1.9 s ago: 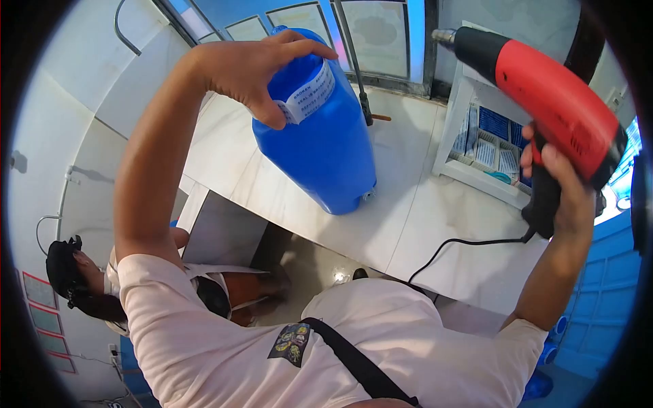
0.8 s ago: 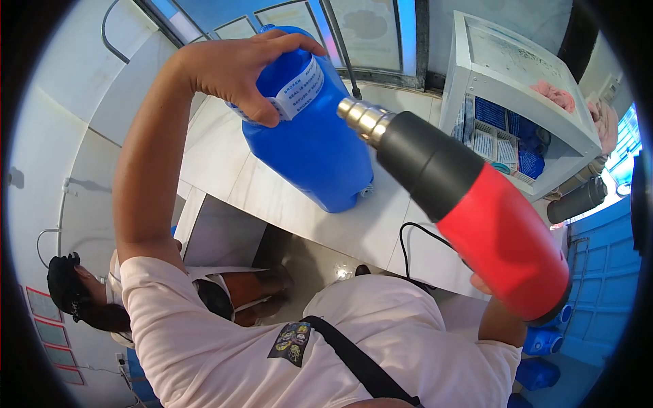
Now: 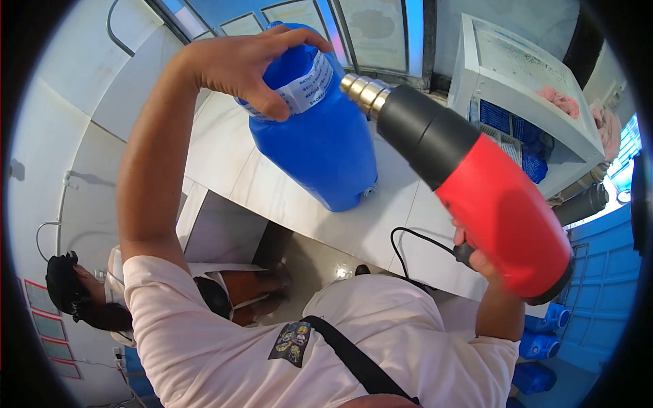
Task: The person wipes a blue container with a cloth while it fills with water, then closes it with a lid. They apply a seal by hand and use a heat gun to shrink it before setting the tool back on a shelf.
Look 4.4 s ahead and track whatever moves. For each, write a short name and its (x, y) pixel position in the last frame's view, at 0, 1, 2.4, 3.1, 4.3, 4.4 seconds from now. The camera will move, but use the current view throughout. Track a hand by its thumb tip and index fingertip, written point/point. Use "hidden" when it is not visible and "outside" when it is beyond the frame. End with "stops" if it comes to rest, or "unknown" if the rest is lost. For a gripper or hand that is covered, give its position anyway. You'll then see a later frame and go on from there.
red and black heat gun: (474, 184) (497, 55) (485, 60) (470, 42) (469, 22) (448, 15)
left hand: (278, 112)/(323, 50) (294, 114)/(326, 36) (301, 82)/(310, 36) (250, 55)/(273, 34) (216, 73)/(223, 53) (215, 65)/(228, 50)
right hand: (458, 244)/(453, 221) (537, 104)/(510, 77) (543, 101)/(509, 76) (544, 60)/(506, 48) (565, 68)/(523, 49) (538, 39)/(496, 26)

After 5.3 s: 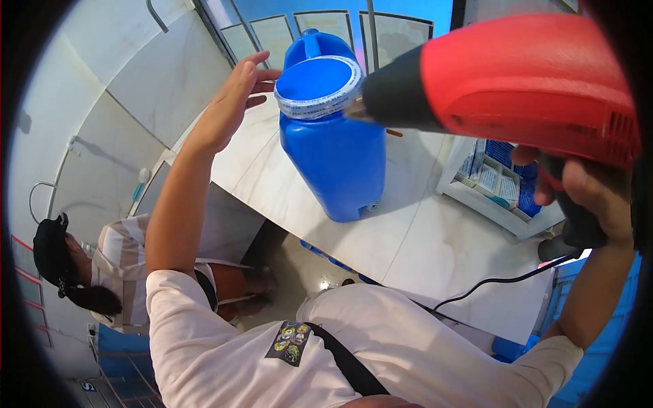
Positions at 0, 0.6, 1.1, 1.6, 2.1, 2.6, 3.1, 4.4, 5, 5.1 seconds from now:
red and black heat gun: (510, 90) (541, 132) (536, 115) (561, 164) (531, 135) (567, 132) (536, 150) (546, 125) (568, 163) (568, 163)
white printed shrink seal band: (317, 94) (318, 110) (327, 101) (322, 96) (320, 97) (327, 88) (320, 117) (300, 131) (275, 115) (287, 110)
left hand: (246, 58)/(268, 55) (362, 98)/(362, 32) (351, 96)/(354, 66) (289, 106)/(284, 30) (311, 131)/(292, 35) (339, 130)/(302, 39) (299, 169)/(348, 83) (272, 188)/(264, 152) (248, 155)/(226, 144) (265, 152)/(236, 138)
right hand: (559, 170)/(541, 118) (569, 195)/(558, 151) (567, 178)/(549, 140) (585, 233)/(575, 190) (568, 204)/(549, 159) (601, 235)/(579, 175) (578, 248)/(556, 186) (562, 163)/(577, 136) (382, 332)/(381, 312) (407, 326)/(407, 307)

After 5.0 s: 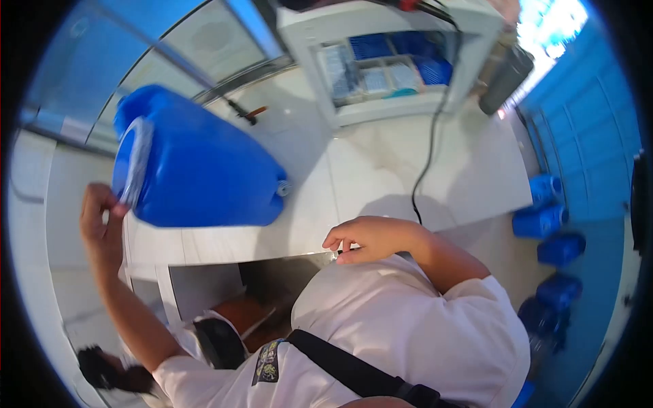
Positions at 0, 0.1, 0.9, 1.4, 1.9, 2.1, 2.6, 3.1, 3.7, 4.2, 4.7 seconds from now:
white printed shrink seal band: (135, 165) (136, 156) (395, 154) (481, 125) (472, 129) stops
white printed shrink seal band: hidden hidden hidden hidden hidden hidden hidden (233, 145) (173, 215) (122, 132) (117, 170)
left hand: (124, 199)/(111, 204) (125, 189)/(112, 195) (366, 232)/(391, 211) (163, 153)/(132, 90) (120, 140)/(115, 120) (97, 182)/(108, 137) (108, 184)/(93, 166) (246, 160)/(226, 118) (155, 287)/(165, 259) (106, 154)/(111, 152) (104, 207)/(104, 187)
right hand: (341, 259)/(331, 244) (358, 238)/(348, 223) (426, 156)/(420, 139) (486, 128)/(499, 128) (367, 94)/(363, 91) (345, 80)/(343, 80) (342, 55)/(345, 50) (268, 108)/(259, 100) (184, 200)/(198, 170) (120, 111)/(135, 112) (125, 155)/(139, 135)

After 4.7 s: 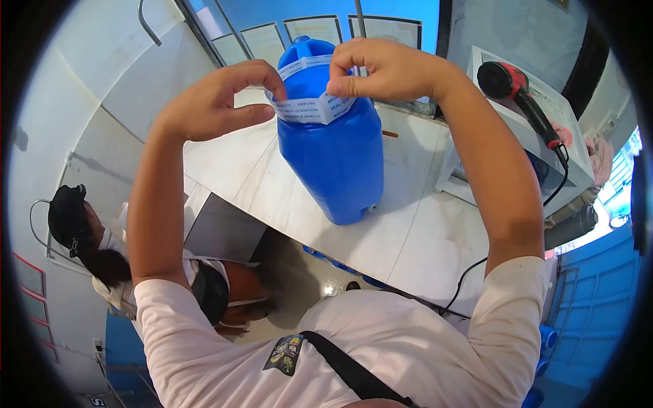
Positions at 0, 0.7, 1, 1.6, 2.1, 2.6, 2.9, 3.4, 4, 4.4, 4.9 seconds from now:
red and black heat gun: (510, 89) (510, 89) (514, 90) (567, 74) (578, 172) (571, 191) (572, 177) (577, 74) (530, 89) (509, 86) (513, 106)
white printed shrink seal band: (309, 97) (323, 106) (326, 108) (332, 112) (328, 111) (331, 103) (333, 108) stops
left hand: (267, 114)/(277, 97) (344, 97)/(355, 34) (351, 84)/(363, 25) (353, 121)/(370, 69) (346, 115)/(357, 43) (328, 126)/(349, 55) (331, 129)/(363, 63) (318, 125)/(359, 58) (318, 129)/(356, 68) stops
right hand: (331, 94)/(343, 89) (514, 69)/(520, 54) (522, 113)/(528, 102) (555, 90)/(548, 92) (562, 216)/(567, 186) (556, 246)/(564, 209) (566, 243)/(567, 201) (625, 166)/(596, 113) (586, 177)/(568, 133) (574, 173)/(556, 123) (564, 182)/(549, 127)

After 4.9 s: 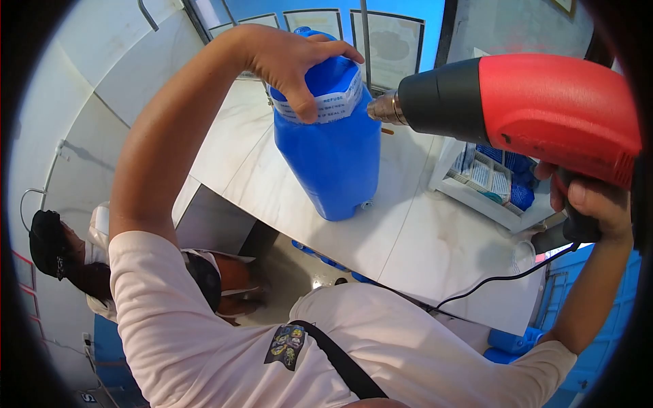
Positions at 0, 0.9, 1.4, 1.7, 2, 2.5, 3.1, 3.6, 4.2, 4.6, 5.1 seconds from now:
red and black heat gun: (520, 110) (523, 60) (517, 53) (519, 54) (514, 55) (505, 56) (502, 59) (477, 42) (466, 32) (470, 37) (510, 122)
left hand: (306, 119)/(352, 59) (308, 122)/(356, 54) (317, 127)/(351, 47) (328, 88)/(337, 41) (320, 31)/(327, 31) (303, 31)/(309, 35) (266, 34)/(291, 36) (252, 38)/(276, 40) (237, 41)/(271, 50) (222, 51)/(263, 60) (224, 53)/(257, 52)
right hand: (569, 195)/(555, 134) (575, 120)/(552, 97) (566, 106)/(545, 77) (575, 113)/(551, 79) (573, 111)/(550, 72) (574, 115)/(544, 74) (566, 123)/(539, 87) (539, 96)/(515, 61) (540, 48)/(494, 28) (528, 77)/(496, 44) (557, 201)/(543, 155)

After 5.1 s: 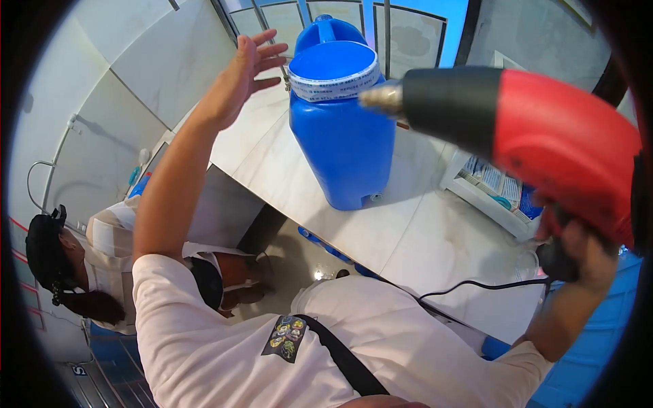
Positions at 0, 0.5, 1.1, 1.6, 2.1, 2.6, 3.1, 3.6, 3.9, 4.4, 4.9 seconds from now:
red and black heat gun: (531, 133) (510, 164) (527, 144) (513, 209) (504, 215) (499, 242) (531, 222) (540, 227) (574, 157) (523, 62) (586, 81)
white printed shrink seal band: (333, 82) (333, 82) (335, 77) (335, 84) (335, 84) (335, 84) (344, 97) (347, 82) (351, 68) (353, 67) (353, 74)
left hand: (240, 35)/(276, 35) (277, 15)/(297, 21) (411, 18)/(394, 23) (312, 9)/(320, 2) (305, 11)/(305, 20) (324, 38)/(292, 43) (453, 26)/(437, 61) (331, 110)/(313, 17) (354, 85)/(322, 17) (362, 77)/(325, 14) (363, 97)/(373, 35)
right hand: (568, 221)/(560, 171) (517, 219)/(514, 187) (533, 191)/(526, 163) (523, 273)/(515, 229) (493, 260)/(487, 245) (469, 292)/(483, 266) (518, 277)/(521, 235) (537, 293)/(532, 249) (577, 220)/(569, 186) (548, 99)/(527, 93) (595, 99)/(577, 98)

